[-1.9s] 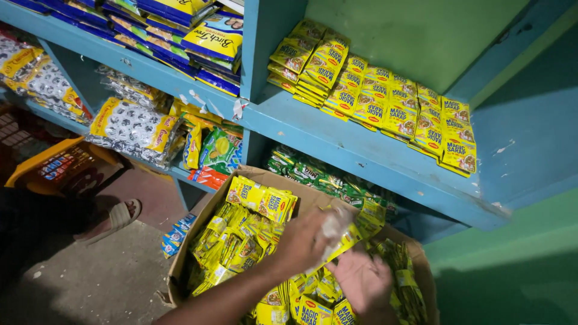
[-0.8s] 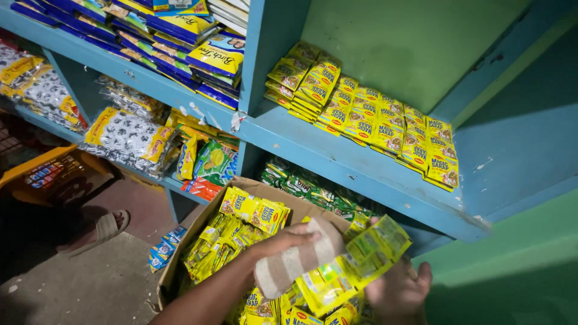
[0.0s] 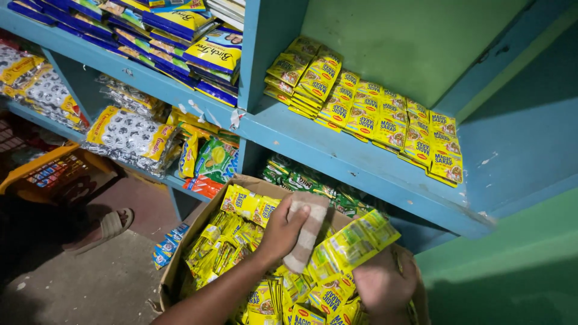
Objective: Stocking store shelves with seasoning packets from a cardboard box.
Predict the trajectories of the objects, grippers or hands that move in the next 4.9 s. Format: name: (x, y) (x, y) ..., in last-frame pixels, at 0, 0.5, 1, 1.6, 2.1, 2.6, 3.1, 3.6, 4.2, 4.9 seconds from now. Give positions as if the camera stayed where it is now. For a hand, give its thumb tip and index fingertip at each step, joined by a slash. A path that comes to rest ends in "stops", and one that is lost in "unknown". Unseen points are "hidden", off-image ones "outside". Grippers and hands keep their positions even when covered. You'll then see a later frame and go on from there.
brown and white striped cloth: (306, 231) (330, 246) (347, 263) (345, 265) (297, 235) (310, 252) (309, 238) (332, 250) (335, 251) (338, 259)
strip of yellow Magic Sarap packets: (352, 246) (349, 244) (356, 236) (350, 238) (361, 249) (364, 253) (331, 254) (349, 249) (340, 237) (345, 238)
left hand: (305, 212)/(308, 199) (335, 250)/(334, 224) (335, 269)/(350, 245) (337, 267)/(347, 254) (304, 213)/(309, 214) (320, 232)/(329, 232) (310, 214)/(319, 211) (327, 249)/(334, 226) (334, 263)/(338, 242) (336, 266)/(342, 242)
right hand: (400, 253)/(369, 220) (368, 253)/(345, 229) (375, 255)/(355, 247) (362, 258)/(346, 247) (408, 254)/(375, 219) (418, 252)/(386, 225) (357, 255)/(319, 248) (386, 246)/(344, 231) (361, 256)/(331, 240) (368, 259)/(340, 243)

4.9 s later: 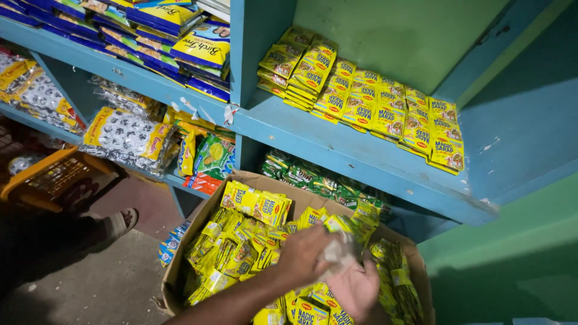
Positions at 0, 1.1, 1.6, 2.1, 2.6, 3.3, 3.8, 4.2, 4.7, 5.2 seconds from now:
brown and white striped cloth: (336, 252) (310, 238) (312, 220) (313, 219) (334, 232) (317, 232) (328, 249) (330, 246) (342, 247) (333, 243)
strip of yellow Magic Sarap packets: (343, 231) (338, 242) (338, 240) (324, 249) (352, 238) (358, 241) (359, 227) (351, 229) (343, 227) (344, 231)
left hand: (334, 259)/(340, 235) (315, 220)/(323, 215) (311, 209)/(311, 192) (313, 214)/(308, 199) (328, 236)/(329, 214) (319, 220)/(322, 207) (334, 250)/(342, 236) (331, 242)/(335, 227) (338, 259)/(342, 235) (335, 253)/(335, 230)
right hand: (366, 251)/(338, 235) (372, 235)/(332, 225) (383, 239)/(346, 221) (358, 254)/(326, 228) (384, 251)/(351, 223) (396, 242)/(375, 209) (389, 241)/(365, 232) (358, 238)/(341, 231) (364, 239)/(338, 231) (367, 239)/(333, 227)

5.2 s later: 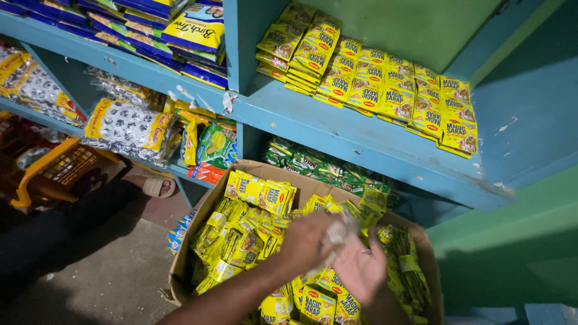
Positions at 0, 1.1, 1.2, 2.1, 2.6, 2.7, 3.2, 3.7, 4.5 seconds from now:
brown and white striped cloth: (336, 237) (282, 208) stops
strip of yellow Magic Sarap packets: (349, 218) (322, 263) (333, 234) (330, 219) (343, 231) (343, 236) (321, 193) (317, 177) (329, 206)
left hand: (339, 241)/(339, 219) (312, 261)/(322, 249) (311, 267)/(316, 254) (326, 237)/(333, 222) (344, 248)/(347, 203) (342, 248)/(352, 217) (306, 169)/(311, 156) (293, 117)/(297, 108) (324, 173)/(329, 161)
right hand: (372, 226)/(337, 215) (364, 289)/(335, 268) (395, 264)/(351, 220) (340, 251)/(343, 221) (360, 241)/(363, 226) (358, 244)/(357, 230) (341, 247)/(351, 209) (355, 253)/(357, 232) (357, 251)/(367, 234)

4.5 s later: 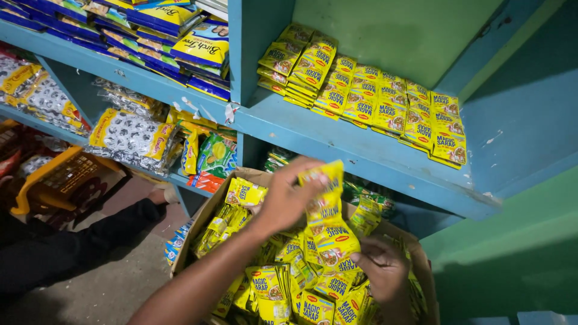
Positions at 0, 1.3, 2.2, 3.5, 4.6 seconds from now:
strip of yellow Magic Sarap packets: (327, 215) (314, 186) (288, 136) (354, 230) (363, 244)
left hand: (322, 182)/(327, 171) (294, 111)/(303, 126) (211, 3)/(229, 32) (344, 215)/(351, 207) (360, 268)/(356, 217)
right hand: (355, 261)/(364, 244) (325, 265)/(319, 253) (345, 257)/(338, 248) (362, 261)/(363, 263) (366, 256)/(373, 243)

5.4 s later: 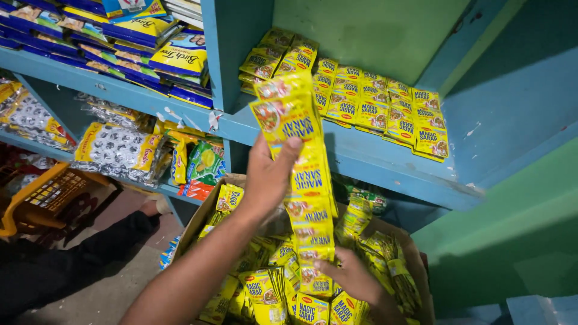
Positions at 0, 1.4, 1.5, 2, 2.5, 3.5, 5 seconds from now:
strip of yellow Magic Sarap packets: (303, 181) (300, 211) (307, 217) (335, 237) (336, 239) (338, 229) (353, 232)
left hand: (295, 141)/(297, 133) (292, 179)/(290, 172) (300, 188)/(298, 176) (332, 230)/(337, 213) (334, 231)/(337, 216) (328, 230)/(329, 208) (321, 256)/(339, 215)
right hand: (319, 266)/(313, 258) (345, 270)/(336, 240) (344, 266)/(337, 245) (346, 245)/(350, 235) (350, 239)/(356, 227) (343, 253)/(342, 226) (382, 227)/(367, 215)

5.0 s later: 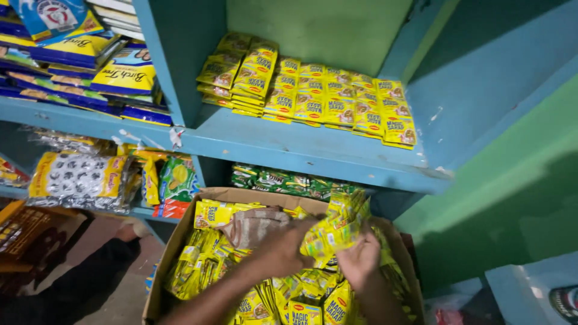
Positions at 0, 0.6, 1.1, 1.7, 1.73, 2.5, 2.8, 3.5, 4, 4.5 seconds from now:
strip of yellow Magic Sarap packets: (336, 231) (329, 228) (329, 230) (358, 236) (360, 240) (318, 220) (308, 149) (299, 50) (293, 38) (284, 48)
left hand: (306, 261)/(319, 217) (304, 205)/(308, 197) (301, 197)/(296, 192) (330, 299)/(355, 259) (328, 302)/(349, 244) (302, 262)/(293, 235) (278, 198)/(265, 159) (294, 78)/(288, 55) (277, 73)/(285, 49) (278, 67)/(287, 44)
right hand: (365, 221)/(349, 211) (303, 260)/(280, 263) (327, 270)/(282, 256) (366, 228)/(351, 217) (369, 230)/(354, 217) (334, 196)/(331, 181) (335, 127)/(334, 124) (317, 43)/(315, 51) (301, 26)/(311, 6) (292, 47)/(303, 64)

